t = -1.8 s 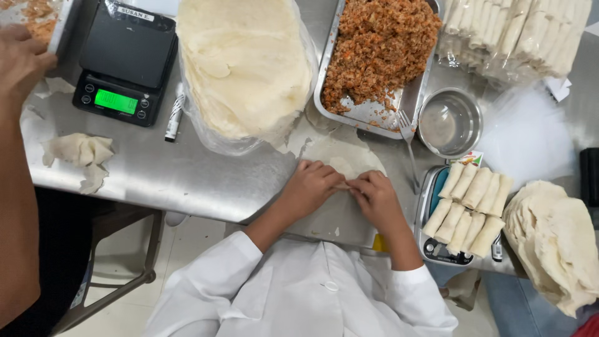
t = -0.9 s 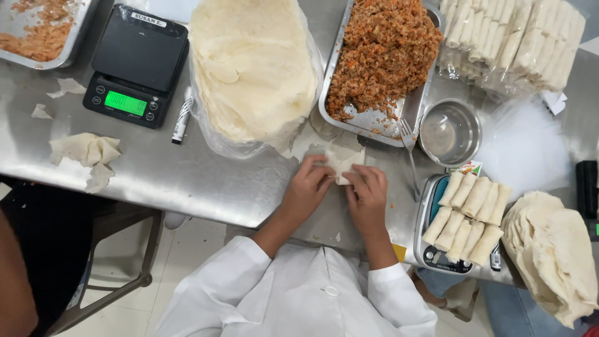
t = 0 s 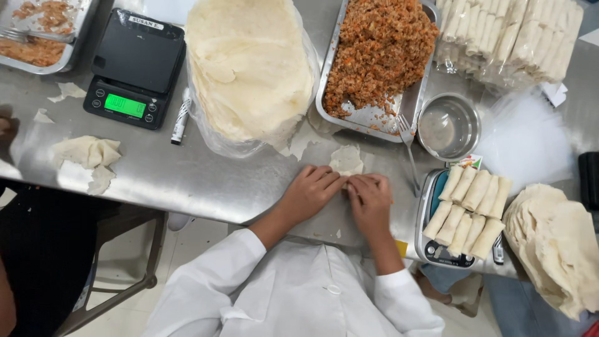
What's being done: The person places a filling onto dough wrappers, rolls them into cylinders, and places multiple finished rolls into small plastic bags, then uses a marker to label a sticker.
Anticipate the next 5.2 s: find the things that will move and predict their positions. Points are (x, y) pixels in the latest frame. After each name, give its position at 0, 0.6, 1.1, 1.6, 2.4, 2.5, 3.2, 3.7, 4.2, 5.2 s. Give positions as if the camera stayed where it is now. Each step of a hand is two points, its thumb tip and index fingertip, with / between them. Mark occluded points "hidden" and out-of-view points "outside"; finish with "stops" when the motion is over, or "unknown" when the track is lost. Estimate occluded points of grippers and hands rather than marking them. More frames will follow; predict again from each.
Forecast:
dough wrapper for spring roll: (346, 168) (344, 166) (347, 169) (349, 162) (343, 172) (347, 181) hidden hidden hidden hidden
dough wrapper for spring roll: (249, 66) (249, 66) (249, 66) (249, 66) (249, 66) (249, 66) (249, 66) (250, 58) (334, 175) (338, 179)
left hand: (341, 185)/(345, 180) (337, 184)/(341, 177) (341, 175)/(340, 175) (342, 171)/(346, 165) (337, 180)/(347, 159) (347, 185)/(352, 166) (283, 156)/(285, 153) (278, 127)/(289, 116) (328, 211)/(332, 198) (362, 209)/(372, 198)
right hand: (348, 182)/(347, 178) (341, 177)/(346, 153) (349, 181)/(346, 181) (349, 176)/(349, 168) (347, 178)/(349, 166) (353, 190)/(354, 179) (385, 221)/(399, 207) (376, 180)/(379, 179) (397, 184)/(401, 183) (389, 187)/(392, 193)

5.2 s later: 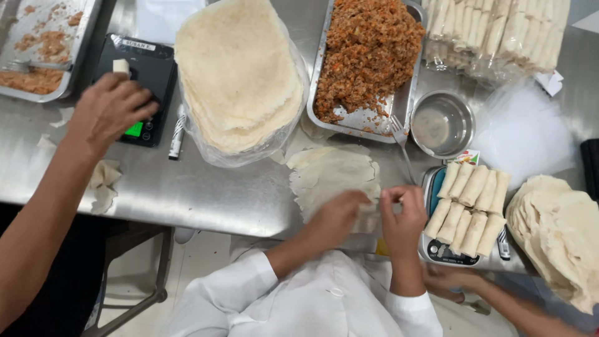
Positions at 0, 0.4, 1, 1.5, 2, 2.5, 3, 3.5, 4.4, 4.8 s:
dough wrapper for spring roll: (333, 185) (337, 188) (340, 180) (336, 180) (336, 178) (338, 177) (342, 169) (341, 169) (348, 167) (347, 173)
metal fork: (403, 149) (403, 148) (390, 112) (384, 159) (374, 185) (367, 209) (399, 155) stops
portion of orange filling: hidden hidden hidden (357, 152) (337, 199) (336, 201) hidden hidden hidden hidden
left hand: (360, 213)/(369, 201) (316, 151)/(319, 146) (337, 215)/(341, 204) (327, 216)/(334, 212) (334, 210)/(333, 210) (333, 206)/(334, 205) (348, 184)/(345, 173) (322, 182)/(292, 155) (355, 178)/(357, 176) (328, 186)/(343, 179)
right hand: (385, 190)/(389, 196) (394, 174)/(408, 154) (401, 125)/(390, 116) (400, 173)/(393, 160) (390, 204)/(381, 191) (381, 228)/(371, 212) (380, 186)/(382, 168) (363, 191)/(385, 196) (348, 196)/(356, 185) (351, 193)/(345, 179)

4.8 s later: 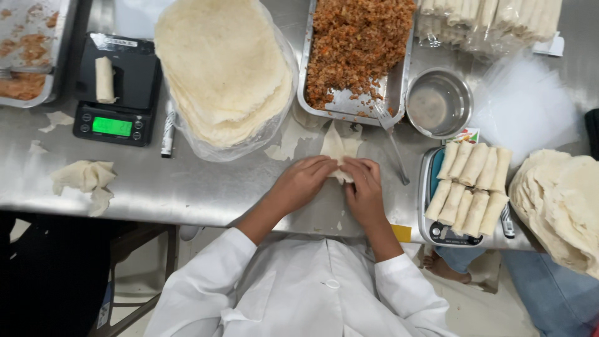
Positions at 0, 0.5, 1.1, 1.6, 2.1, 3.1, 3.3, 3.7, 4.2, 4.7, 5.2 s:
dough wrapper for spring roll: (342, 157) (342, 162) (341, 167) (339, 164) (344, 160) (343, 133) (341, 135) (373, 222) (484, 204) hidden hidden
left hand: (324, 173)/(338, 164) (336, 173)/(338, 169) (332, 184)/(336, 175) (329, 180)/(331, 174) (342, 148)/(342, 147) (336, 138)/(340, 131) (334, 139)/(343, 120) (370, 212)/(375, 178) (348, 198)/(355, 188) (320, 169)/(343, 177) (358, 201)/(387, 184)
right hand: (347, 178)/(340, 164) (347, 175)/(349, 165) (370, 166)/(372, 145) (341, 185)/(335, 177) (354, 146)/(355, 147) (350, 138)/(345, 128) (344, 141)/(343, 128) (381, 228)/(383, 217) (491, 211)/(476, 207) (398, 218)/(398, 199) (404, 168)/(408, 136)

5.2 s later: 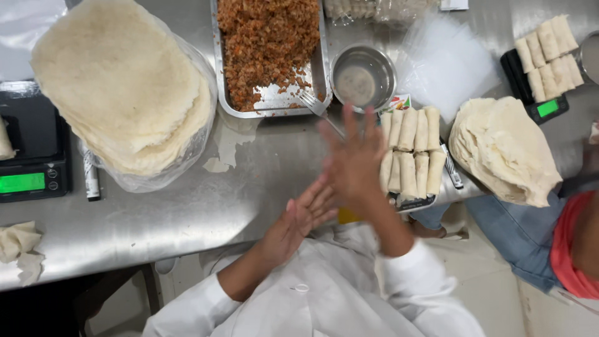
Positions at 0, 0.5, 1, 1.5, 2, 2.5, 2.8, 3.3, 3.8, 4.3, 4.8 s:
small clear plastic bag: hidden (445, 85) (370, 190) (302, 183) (287, 192) (304, 188) (304, 187) (298, 178) (305, 186) (316, 183) (305, 186)
left hand: (290, 200)/(323, 175) (273, 201)/(287, 193) (342, 212)/(343, 168) (275, 209)/(282, 205) (249, 192)/(251, 197) (260, 192)/(250, 184) (261, 185)/(258, 192) (280, 204)/(272, 208) (275, 211)/(272, 214) (294, 223)/(292, 232) (317, 249)/(320, 263)
right hand: (334, 156)/(330, 123) (452, 97)/(455, 98) (390, 186)/(371, 193) (350, 176)/(350, 168) (313, 201)/(306, 179) (284, 207)/(283, 190) (286, 207)/(284, 190) (281, 207)/(290, 204) (294, 224)/(295, 221) (290, 212)/(318, 163) (283, 194)/(301, 155)

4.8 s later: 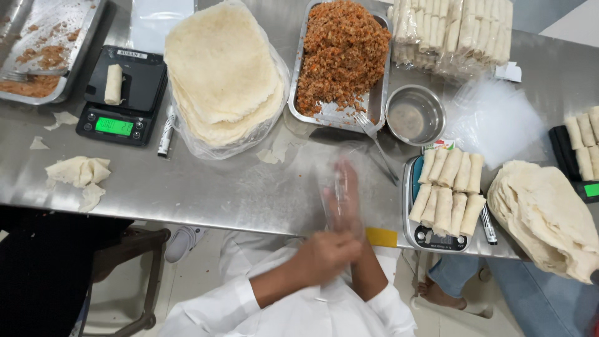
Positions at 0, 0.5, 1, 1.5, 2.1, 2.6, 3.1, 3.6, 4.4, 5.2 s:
small clear plastic bag: (343, 192) (325, 180) (273, 180) (273, 180) (273, 180) (273, 180) (273, 180) (273, 180) (273, 180) (270, 197)
finished spring roll: hidden hidden (462, 210) (361, 200) (363, 205) (371, 209) (357, 220) (358, 223) hidden hidden
finished spring roll: hidden hidden (470, 214) (372, 224) (359, 215) (369, 217) (355, 232) (356, 233) hidden hidden
left hand: (347, 247)/(348, 259) (288, 151)/(296, 141) (454, 189)/(484, 202) (344, 201)/(353, 192) (347, 215)/(356, 203) (364, 219)/(365, 202) (352, 232)/(360, 215) (354, 231)/(363, 214) (349, 234)/(360, 207) (321, 231)/(324, 228)
right hand: (326, 189)/(350, 160) (334, 225)/(334, 191) (476, 205)/(487, 199) (381, 236)/(395, 223) (367, 221)/(367, 213) (388, 221)/(394, 214) (367, 211)/(368, 203) (403, 215)/(411, 205) (347, 239)/(363, 203) (335, 234)/(331, 220)

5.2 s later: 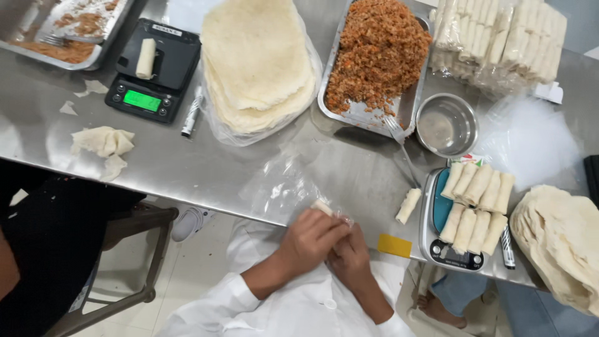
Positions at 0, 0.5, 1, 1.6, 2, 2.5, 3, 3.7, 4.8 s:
small clear plastic bag: (292, 189) (309, 206) (348, 200) (355, 199) (341, 186) (341, 181) (341, 181) (341, 184) (342, 196)
finished spring roll: (408, 206) (408, 206) (408, 206) (408, 206) (408, 206) (406, 216) (402, 214) (356, 221) hidden
finished spring roll: (451, 223) (451, 223) (451, 223) (451, 223) (451, 223) (452, 224) (391, 228) (349, 225) hidden
left hand: (341, 230)/(344, 228) (345, 234)/(355, 235) (336, 205)/(329, 198) (320, 179)/(324, 179) (306, 156)/(313, 156) (396, 200)/(401, 199) (381, 208)/(393, 204) (349, 235)/(347, 229) (341, 238)/(326, 218)
right hand: (349, 235)/(347, 221) (340, 218)/(332, 209) (331, 199)/(348, 176) (348, 202)/(352, 201) (402, 244)/(404, 237) (460, 237)/(469, 237) (394, 240)/(397, 237) (355, 243)/(358, 233) (331, 222)/(334, 208)

